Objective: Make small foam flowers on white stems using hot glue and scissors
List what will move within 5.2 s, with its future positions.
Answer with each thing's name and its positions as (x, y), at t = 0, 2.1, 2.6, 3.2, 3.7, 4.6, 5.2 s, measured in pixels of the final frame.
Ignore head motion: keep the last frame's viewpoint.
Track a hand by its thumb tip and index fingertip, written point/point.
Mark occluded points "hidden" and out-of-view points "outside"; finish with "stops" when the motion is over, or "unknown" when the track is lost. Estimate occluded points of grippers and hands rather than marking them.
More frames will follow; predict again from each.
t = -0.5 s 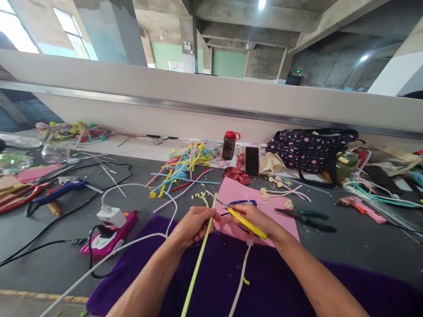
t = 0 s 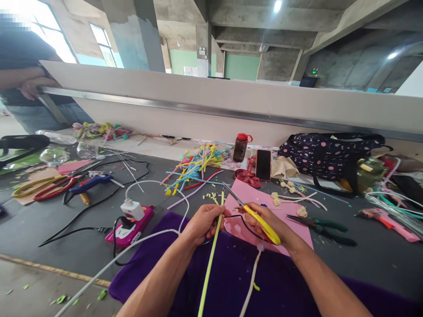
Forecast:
yellow and red handled scissors: (251, 212) (246, 216) (246, 222) stops
light yellow-green fuzzy stick: (211, 254) (210, 260) (205, 260) (204, 262) (212, 242) (209, 246) (209, 247)
right hand: (245, 211)/(242, 216) (240, 215)/(240, 221) (239, 230)/(234, 219) (235, 226)/(232, 220) unknown

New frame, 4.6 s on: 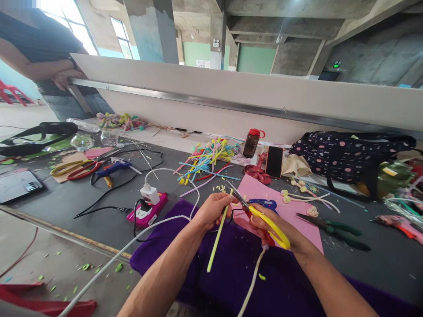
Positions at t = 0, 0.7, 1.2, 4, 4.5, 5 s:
light yellow-green fuzzy stick: (219, 232) (219, 234) (222, 227) (224, 223) (224, 223) (224, 218)
left hand: (235, 197)/(238, 203) (236, 197)/(238, 205) (235, 200)/(239, 208) (236, 204)/(238, 213) (236, 204)/(239, 213) (232, 193)/(235, 202)

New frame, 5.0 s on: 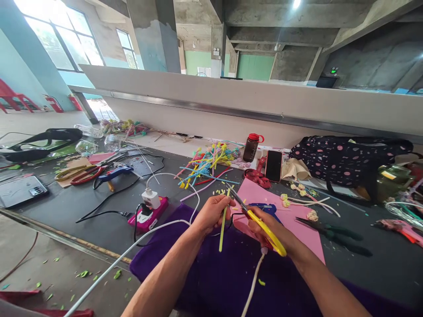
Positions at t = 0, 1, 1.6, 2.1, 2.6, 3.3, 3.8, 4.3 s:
light yellow-green fuzzy stick: (223, 222) (225, 223) (224, 218) (223, 223) (223, 225) (225, 213) (223, 219) (224, 217)

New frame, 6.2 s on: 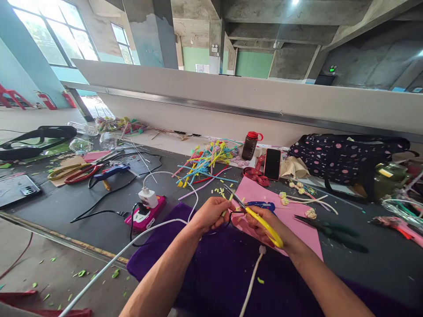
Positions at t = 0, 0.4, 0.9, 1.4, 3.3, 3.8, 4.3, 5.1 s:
light yellow-green fuzzy stick: (227, 206) (225, 199) (225, 206) (231, 199) (230, 198) (226, 192) (227, 197) hidden
left hand: (233, 203)/(235, 212) (229, 197)/(232, 205) (232, 199)/(234, 209) (232, 205)/(234, 212) (231, 205)/(231, 212) (229, 195)/(229, 204) (231, 198)/(231, 207) (231, 201)/(231, 210)

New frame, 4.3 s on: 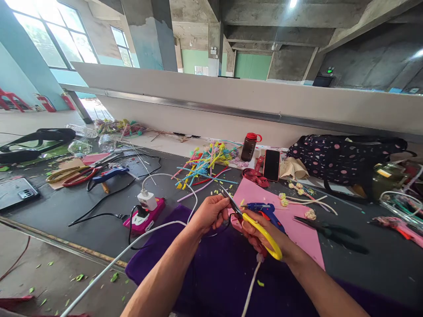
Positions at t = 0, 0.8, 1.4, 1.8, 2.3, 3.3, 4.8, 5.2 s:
yellow and red handled scissors: (250, 220) (250, 219) (258, 209) (284, 219) (306, 249) (326, 261) stops
white stem with pink bud: (251, 286) (251, 286) (251, 286) (251, 286) (249, 310) (251, 267) (274, 259) (269, 261)
small yellow fuzzy piece: (260, 284) (260, 284) (260, 284) (260, 284) (260, 284) (260, 284) (282, 221) hidden
left hand: (231, 200)/(230, 209) (231, 203)/(230, 211) (226, 201)/(229, 200) (226, 198)/(227, 201) (260, 273)/(251, 276) (262, 224)/(257, 232) (274, 222)/(270, 227) (275, 223)/(271, 232)
right hand: (241, 223)/(241, 226) (240, 221)/(239, 223) (250, 212)/(246, 211) (277, 223)/(271, 213) (312, 258)/(305, 234) (281, 281)/(275, 276) (282, 223)/(280, 223) (273, 227)/(273, 229)

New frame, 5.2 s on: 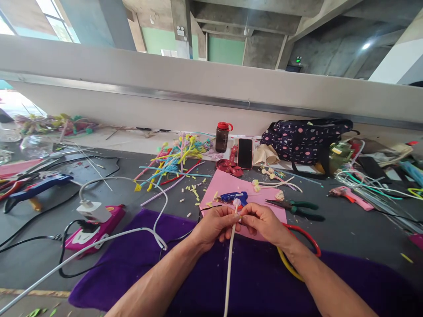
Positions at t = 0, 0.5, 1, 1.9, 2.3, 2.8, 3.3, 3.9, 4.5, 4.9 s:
white stem with pink bud: (230, 257) (230, 258) (231, 259) (221, 251) (228, 252) (233, 261) (230, 261) (224, 262) (223, 269) (224, 261)
blue hot glue gun: (237, 196) (237, 196) (237, 196) (237, 196) (237, 196) (237, 196) (237, 196) (239, 197) (245, 187) (265, 182)
small yellow fuzzy piece: hidden hidden hidden (257, 203) (248, 213) hidden hidden hidden (234, 228) (234, 228)
left hand: (241, 214)/(239, 223) (240, 213)/(238, 223) (240, 213)/(239, 223) (235, 206)/(233, 213) (239, 212)/(237, 222) (243, 217)/(240, 224) (243, 218)/(240, 226) (240, 217)/(236, 228) (245, 232)/(241, 238) (239, 216)/(235, 225)
right hand: (241, 218)/(242, 220) (240, 217)/(240, 218) (242, 219)/(240, 217) (254, 205)/(253, 203) (247, 214)/(248, 213) (241, 222)/(242, 221) (241, 221)/(242, 221) (247, 206)/(249, 205) (252, 199)/(253, 189) (262, 195)/(257, 191)

